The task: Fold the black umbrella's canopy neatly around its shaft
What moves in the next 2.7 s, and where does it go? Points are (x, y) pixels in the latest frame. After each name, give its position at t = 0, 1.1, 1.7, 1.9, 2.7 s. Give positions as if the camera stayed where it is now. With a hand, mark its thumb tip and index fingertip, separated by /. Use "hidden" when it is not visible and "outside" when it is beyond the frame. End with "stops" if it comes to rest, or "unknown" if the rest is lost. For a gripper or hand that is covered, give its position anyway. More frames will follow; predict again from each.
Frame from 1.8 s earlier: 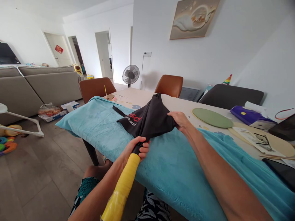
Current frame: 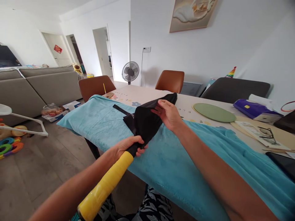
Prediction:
left hand: (145, 144)/(146, 143) (147, 138)/(150, 141) (157, 147)/(150, 147) (148, 137)/(145, 137) (147, 140)/(146, 142)
right hand: (158, 101)/(159, 102) (145, 120)/(145, 122) (145, 122)/(145, 123) (148, 114)/(148, 122) unknown

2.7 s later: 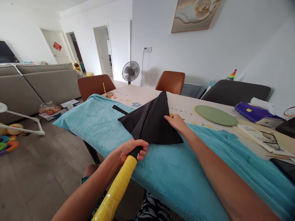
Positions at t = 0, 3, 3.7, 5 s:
left hand: (148, 144)/(146, 145) (145, 140)/(144, 142) (145, 137)/(146, 142) (157, 148)/(153, 148)

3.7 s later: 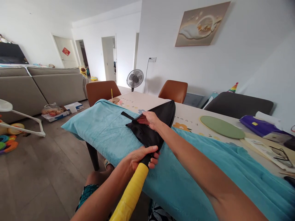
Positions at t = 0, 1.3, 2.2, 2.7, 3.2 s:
black umbrella with yellow handle: (156, 131) (164, 135) (164, 137) (162, 136) (152, 128)
left hand: (158, 147)/(158, 152) (171, 159)/(167, 160) (172, 160)/(172, 163) (164, 157)/(164, 158) (167, 142)/(165, 142)
right hand: (143, 113)/(141, 114) (163, 129)/(159, 129) (161, 133)/(160, 133) (161, 130)/(155, 131) (164, 128)/(160, 136)

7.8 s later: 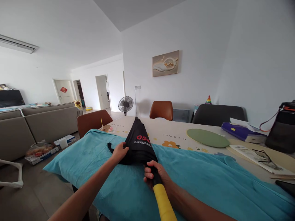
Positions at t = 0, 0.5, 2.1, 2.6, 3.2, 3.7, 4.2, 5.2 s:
black umbrella with yellow handle: (142, 146) (143, 147) (144, 145) (151, 140) (149, 142) (147, 144) (147, 144) (145, 145)
right hand: (146, 163)/(148, 166) (146, 163)/(147, 167) (145, 159)/(147, 163) (149, 151)/(147, 153) (149, 154)/(147, 155) (148, 157)/(145, 159) (149, 158)/(146, 159) (149, 151)/(146, 161)

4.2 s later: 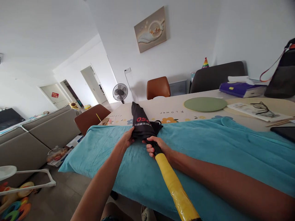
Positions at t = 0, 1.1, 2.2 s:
left hand: (135, 127)/(136, 131) (128, 131)/(125, 133) unknown
right hand: (147, 139)/(144, 141) (147, 133)/(145, 142) (147, 128)/(145, 137)

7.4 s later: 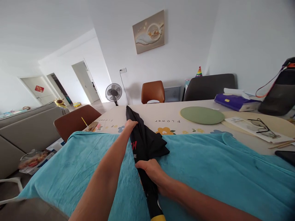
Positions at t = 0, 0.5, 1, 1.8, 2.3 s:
black umbrella with yellow handle: (144, 150) (135, 154) (132, 155) (136, 153) (135, 154)
left hand: (138, 121)/(135, 121) (122, 124)/(123, 124) (114, 128)/(117, 127) stops
right hand: (138, 165)/(140, 169) (134, 180)/(137, 180) (128, 169)/(136, 175) (133, 142)/(138, 143) (138, 129)/(148, 134)

